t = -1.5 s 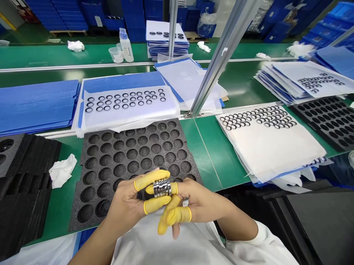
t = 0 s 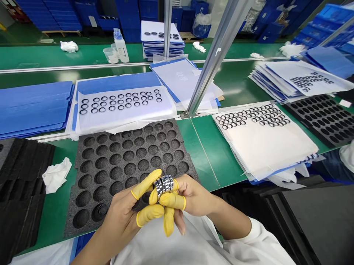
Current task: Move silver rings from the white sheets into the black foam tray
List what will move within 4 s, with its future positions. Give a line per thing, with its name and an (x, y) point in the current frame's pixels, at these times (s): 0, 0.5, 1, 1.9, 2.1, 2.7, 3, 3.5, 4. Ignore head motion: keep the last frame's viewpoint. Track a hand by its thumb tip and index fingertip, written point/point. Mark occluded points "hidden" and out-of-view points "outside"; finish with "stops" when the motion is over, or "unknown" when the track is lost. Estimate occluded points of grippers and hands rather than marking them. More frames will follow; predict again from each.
bunch of silver rings: (164, 185) (159, 195) (153, 188) (159, 190) (155, 187) (154, 185) (153, 183) (152, 186) (154, 184)
left hand: (158, 206)/(162, 172) (161, 207)/(161, 176) (158, 196)/(156, 175) (163, 197)/(160, 174) (160, 192)/(155, 168) (159, 191)/(152, 166) (159, 189)/(152, 166) (156, 188)/(152, 173) (158, 191)/(153, 171)
right hand: (160, 200)/(148, 213) (158, 208)/(167, 208) (155, 201)/(155, 198) (195, 167)/(188, 181) (174, 172)/(173, 176) (157, 193)/(156, 190) stops

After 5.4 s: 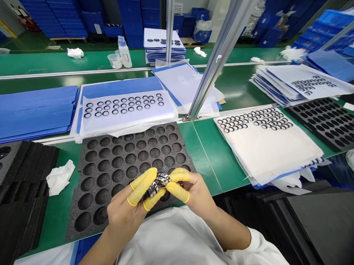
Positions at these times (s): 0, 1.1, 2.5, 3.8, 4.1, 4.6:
bunch of silver rings: (158, 183) (156, 185) (157, 181) (162, 185) (165, 181) (165, 180)
left hand: (156, 187)/(155, 175) (158, 191)/(151, 170) (162, 189)/(156, 167) (156, 199)/(163, 174) (154, 200)/(160, 172) (150, 185)/(152, 175)
right hand: (163, 187)/(164, 187) (177, 170)/(172, 171) (163, 183)/(164, 185) (156, 195)/(163, 209) (157, 189)/(165, 203) (161, 188)/(160, 202)

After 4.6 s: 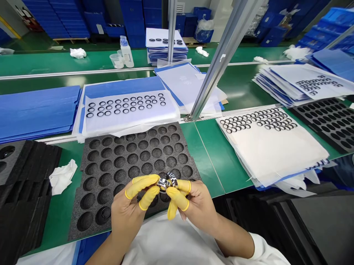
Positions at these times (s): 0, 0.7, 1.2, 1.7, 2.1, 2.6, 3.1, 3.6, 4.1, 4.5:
bunch of silver rings: (168, 181) (171, 174) (173, 174) (181, 167) (177, 158) (174, 158) (169, 158) stops
left hand: (153, 186)/(155, 177) (155, 187)/(150, 180) (157, 189)/(154, 179) (167, 186)/(168, 176) (168, 177)/(170, 168) (162, 161)/(165, 151) (157, 161)/(163, 145) (161, 168)/(158, 145) (161, 167)/(158, 144) (158, 166)/(160, 149)
right hand: (165, 190)/(163, 204) (164, 181)/(158, 182) (168, 182)/(161, 184) (176, 175)/(167, 180) (175, 162)/(166, 175) (166, 169)/(157, 176) (158, 171)/(150, 181) (158, 166)/(151, 173) (159, 167)/(151, 169) (161, 167)/(151, 173)

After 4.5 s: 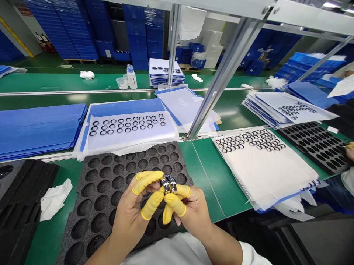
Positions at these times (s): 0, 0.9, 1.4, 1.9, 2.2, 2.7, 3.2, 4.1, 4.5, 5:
left hand: (159, 193)/(161, 177) (159, 188)/(162, 173) (156, 182)/(153, 171) (157, 185)/(156, 179) (158, 186)/(158, 181) (160, 187)/(164, 177) (161, 187)/(166, 176) (158, 190)/(162, 175) (153, 192)/(154, 180) (156, 201)/(153, 182)
right hand: (163, 198)/(152, 201) (160, 193)/(154, 197) (163, 189)/(156, 189) (166, 186)/(160, 188) (166, 188)/(160, 189) (163, 196)/(157, 204) (163, 196)/(156, 197) (163, 197)/(156, 195) (164, 196)/(160, 199) (165, 190)/(159, 195)

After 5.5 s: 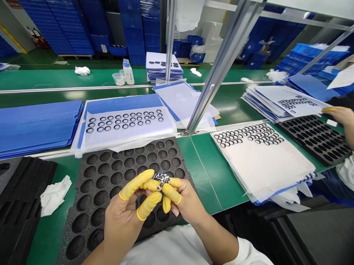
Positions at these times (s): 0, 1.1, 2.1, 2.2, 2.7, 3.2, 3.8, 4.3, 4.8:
bunch of silver rings: (161, 180) (167, 180) (168, 181) (168, 180) (162, 184) (162, 179) (168, 182) (160, 189) (160, 197)
left hand: (157, 192)/(150, 173) (156, 194)/(148, 175) (157, 198)/(161, 193) (158, 198)/(162, 193) (157, 202)/(150, 184) (153, 199)/(155, 192) (157, 195)/(162, 191) (153, 200)/(152, 181) (158, 208)/(154, 184)
right hand: (156, 186)/(155, 198) (163, 188)/(162, 198) (163, 187)/(158, 196) (164, 187)/(158, 194) (159, 188)/(150, 199) (166, 178)/(159, 191) (172, 192)/(166, 205) (155, 202)/(149, 205) (160, 214)/(148, 213)

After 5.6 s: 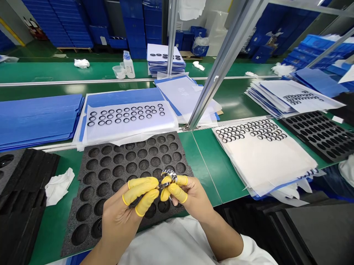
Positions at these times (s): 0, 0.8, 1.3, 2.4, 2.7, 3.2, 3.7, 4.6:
bunch of silver rings: (168, 177) (164, 184) (166, 184) (160, 177) (159, 176) (160, 175) (158, 176) (156, 177)
left hand: (153, 192)/(156, 186) (155, 200)/(143, 181) (141, 199)/(147, 183) (155, 196)/(157, 186) (153, 196)/(157, 187) (155, 197)/(156, 194) (154, 197)/(157, 190) (155, 199)/(156, 196)
right hand: (167, 185)/(161, 195) (169, 182)/(169, 198) (171, 184)/(169, 197) (160, 177)/(161, 193) (160, 177)/(163, 193) (160, 178)/(151, 187) (157, 178)/(154, 191) (155, 180)/(148, 186)

